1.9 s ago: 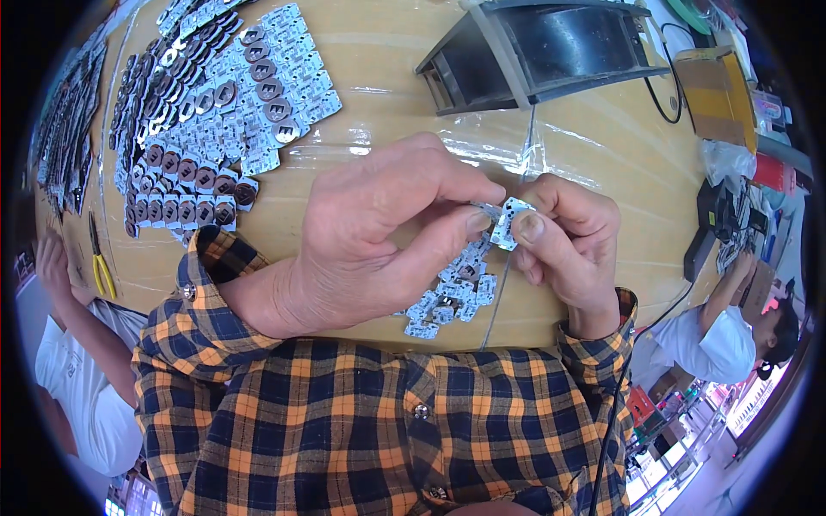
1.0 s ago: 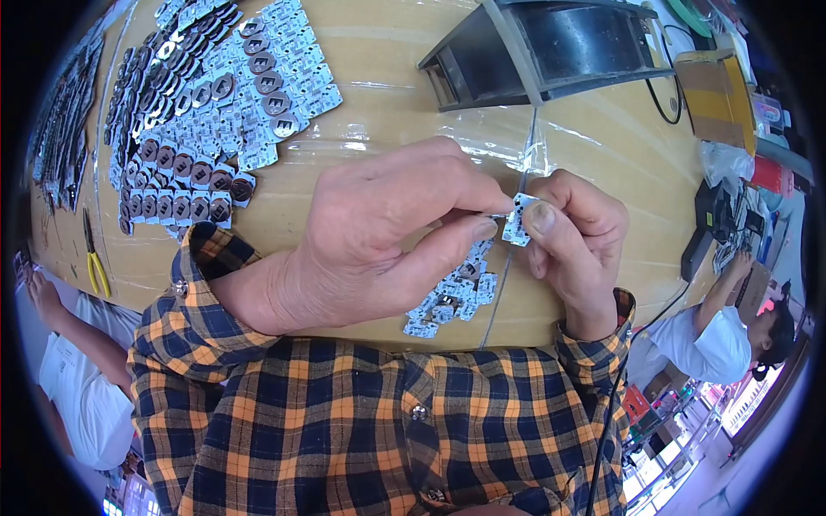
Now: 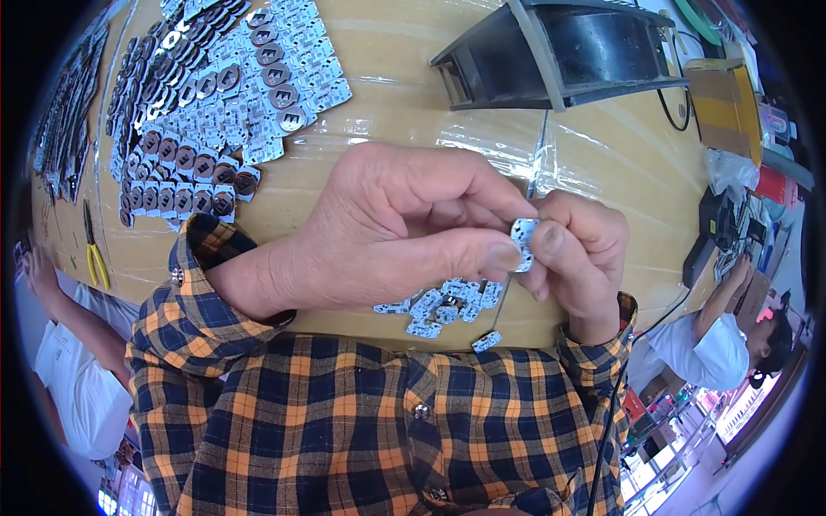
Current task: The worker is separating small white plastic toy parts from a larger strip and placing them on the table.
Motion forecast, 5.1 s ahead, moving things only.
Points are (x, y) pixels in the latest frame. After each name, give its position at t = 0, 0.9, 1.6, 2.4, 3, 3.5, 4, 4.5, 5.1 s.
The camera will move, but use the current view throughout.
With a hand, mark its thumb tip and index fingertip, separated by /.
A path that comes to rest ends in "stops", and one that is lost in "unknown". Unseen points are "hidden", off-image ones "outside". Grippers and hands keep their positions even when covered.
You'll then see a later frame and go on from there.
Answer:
pile of small circuit boards: (448, 302) (471, 273) (476, 289) (594, 244) (638, 223) (644, 210) stops
strip of white circuit boards: hidden hidden hidden (305, 76) (327, 93) (474, 200) (492, 233) (480, 248) (478, 214)
silver coin cell battery: hidden (564, 194) (571, 195) (578, 195) (588, 215) (598, 235) (564, 242) hidden hidden
left hand: (504, 243)/(524, 220) (482, 270)/(479, 243) (411, 313)/(443, 276) (285, 103)/(338, 8) (298, 98)/(332, 45) (430, 253)/(446, 220) (483, 250)/(496, 229) (501, 271)/(505, 251) (498, 228)/(508, 195)
right hand: (542, 227)/(528, 256) (586, 169)/(568, 203) (555, 203)/(548, 199) (575, 195)/(587, 194) (557, 206)/(574, 213) (607, 244)/(585, 246) (584, 244)/(555, 254) (552, 256)/(546, 254) (559, 186)/(547, 223)

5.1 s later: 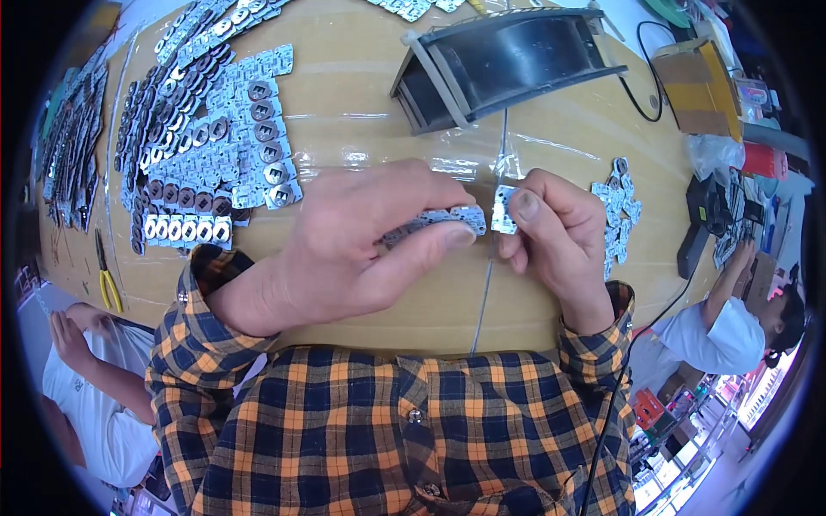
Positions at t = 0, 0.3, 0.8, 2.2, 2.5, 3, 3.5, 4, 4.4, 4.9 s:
strip of white circuit boards: (436, 224) (454, 216) (464, 204) (439, 204) (436, 210) (431, 222) (427, 226) (463, 213) (457, 221) (435, 217)
small white circuit board: (506, 210) (504, 206) (492, 211) (472, 223) (500, 223) (428, 328) stops
small white circuit board: hidden hidden hidden hidden hidden hidden (503, 218) (491, 212) (489, 220) (473, 266)
left hand: (457, 236)/(463, 204) (440, 220)/(465, 185) (435, 215)/(455, 186) (421, 205)/(449, 183) (429, 214)/(451, 198) (447, 223)/(455, 212) (462, 236)/(465, 221) (439, 214)/(465, 198) (435, 223)/(462, 206) (438, 216)/(463, 201)
right hand: (519, 191)/(514, 229) (521, 190)/(514, 225) (506, 200)/(502, 227) (492, 216)/(496, 221) (509, 202)/(511, 212) (496, 213)/(493, 229) (513, 199)/(509, 238) (500, 202)/(506, 236) (503, 198)/(501, 237) (498, 212)/(495, 237)

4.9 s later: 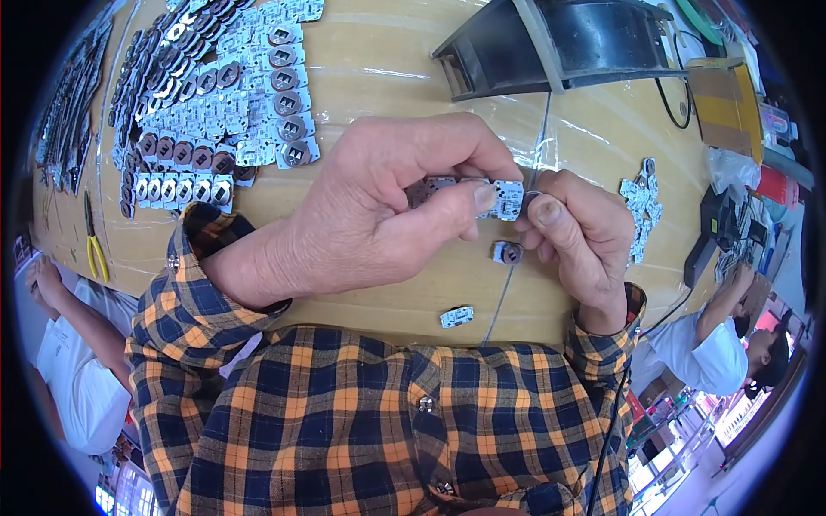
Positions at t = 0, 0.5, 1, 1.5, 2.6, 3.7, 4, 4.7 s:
strip of white circuit boards: (475, 196) (475, 208) (470, 191) (490, 164) (475, 196) (499, 192) (486, 169) (500, 193)
small white circuit board: hidden hidden (545, 195) (496, 226) (488, 237) stops
small white circuit board: hidden hidden hidden hidden hidden (536, 200) (520, 212) (532, 201)
left hand: (480, 195)/(506, 182) (485, 208)/(509, 194) (506, 198)/(507, 186) (469, 175)/(492, 145) (477, 197)/(503, 185) (483, 193)/(507, 170) (465, 176)/(489, 154) (475, 194)/(507, 174)
right hand: (540, 198)/(528, 224) (525, 204)/(520, 224) (563, 173)/(550, 217) (511, 215)/(510, 244) (539, 200)/(528, 217) (553, 186)/(544, 223) (533, 203)/(527, 233) (550, 185)/(544, 222)

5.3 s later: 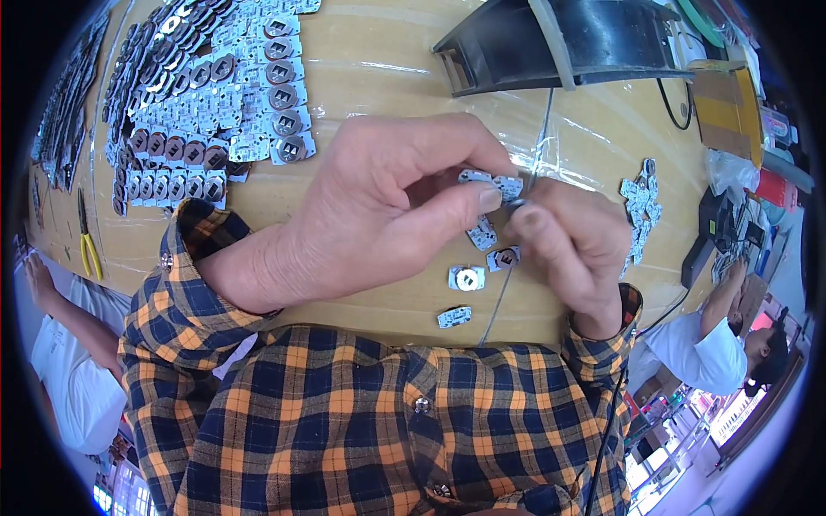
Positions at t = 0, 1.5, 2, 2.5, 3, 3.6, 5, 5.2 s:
strip of white circuit boards: (493, 186) (504, 186) (506, 196) (497, 217) (510, 207) (516, 213) (524, 212) hidden
silver coin cell battery: (515, 205) hidden hidden (559, 193) (527, 211) hidden hidden hidden
left hand: (481, 196)/(497, 179) (483, 196)/(505, 174) (481, 214)/(508, 192) (481, 221)/(496, 209) (498, 210)/(509, 194) (500, 214)/(512, 197) (490, 228)/(497, 203) (438, 261)/(451, 235)
right hand: (527, 211)/(519, 232) (549, 186)/(538, 222) (560, 183)/(548, 219) (570, 184)/(552, 214) (523, 215)/(518, 230) (535, 216)/(522, 228) (550, 196)/(535, 230) (552, 188)/(554, 207)

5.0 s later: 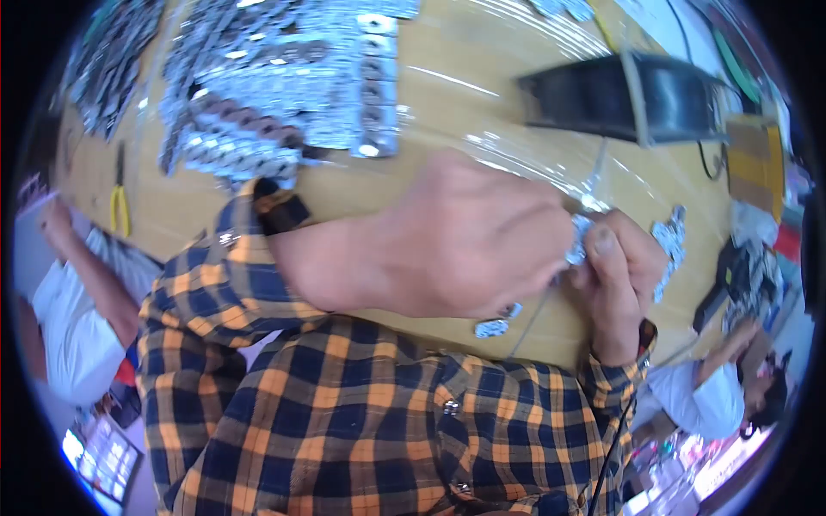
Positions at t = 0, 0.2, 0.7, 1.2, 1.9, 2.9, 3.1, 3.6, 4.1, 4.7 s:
strip of white circuit boards: (376, 85) (376, 85) (400, 81) (499, 245) (548, 212) (520, 197) (516, 234) (539, 237) (559, 221) (541, 223)
left hand: (546, 249)/(560, 228) (494, 272)/(511, 250) (398, 82)/(367, 42) (486, 266)/(512, 246) (545, 224)/(548, 211) (513, 205)/(501, 182) (516, 229)/(532, 183) (548, 253)/(550, 242) (514, 209)/(565, 201) (511, 214)/(560, 209)
right hand: (600, 229)/(581, 259) (603, 222)/(599, 240) (525, 257)/(533, 260) (600, 226)/(569, 244) (614, 220)/(590, 248) (605, 231)/(584, 248) (570, 248)/(568, 268) (600, 218)/(580, 254) (592, 218)/(573, 243) (585, 216)/(566, 240)

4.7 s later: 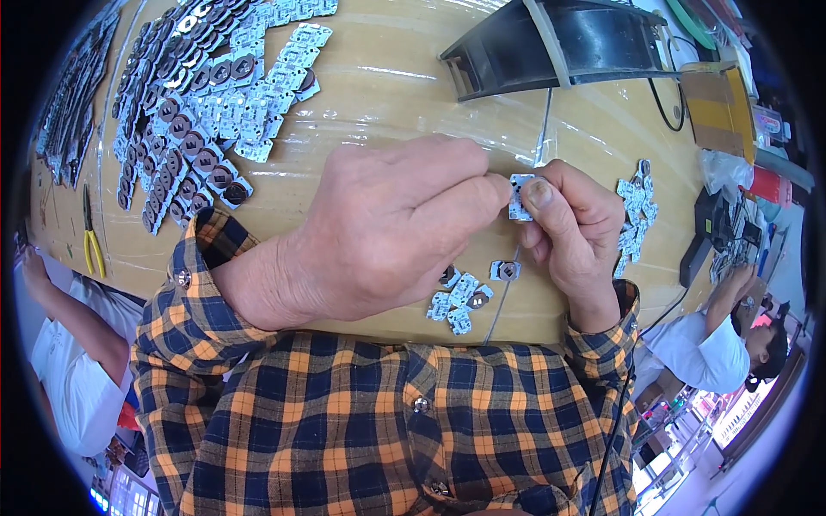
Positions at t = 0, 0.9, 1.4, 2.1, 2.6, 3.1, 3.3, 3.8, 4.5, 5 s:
strip of white circuit boards: (487, 198) (461, 206) (461, 210) (472, 232) (504, 199) (472, 178) (457, 169) (473, 225) (475, 216) (498, 207)
small white circuit board: hidden hidden hidden (532, 233) (521, 204) (519, 207) (510, 212) (502, 230) (492, 256) (492, 256)
small white circuit board: hidden hidden hidden hidden hidden hidden hidden hidden (545, 217) (521, 214)
left hand: (452, 193)/(500, 178) (465, 219)/(481, 203) (473, 221)/(485, 204) (510, 249)/(496, 242) (465, 199)/(502, 179) (470, 208)/(500, 189) (468, 192)/(487, 171) (488, 236)/(490, 228) (508, 231)/(509, 223) (482, 214)/(498, 191)
right hand: (532, 183)/(519, 211) (518, 215)/(512, 229) (510, 219)/(512, 233) (544, 204)/(528, 255) (541, 185)/(525, 220) (539, 184)/(525, 223) (533, 193)/(522, 230) (503, 228)/(503, 238) (568, 189)/(547, 241) (536, 195)/(521, 225)

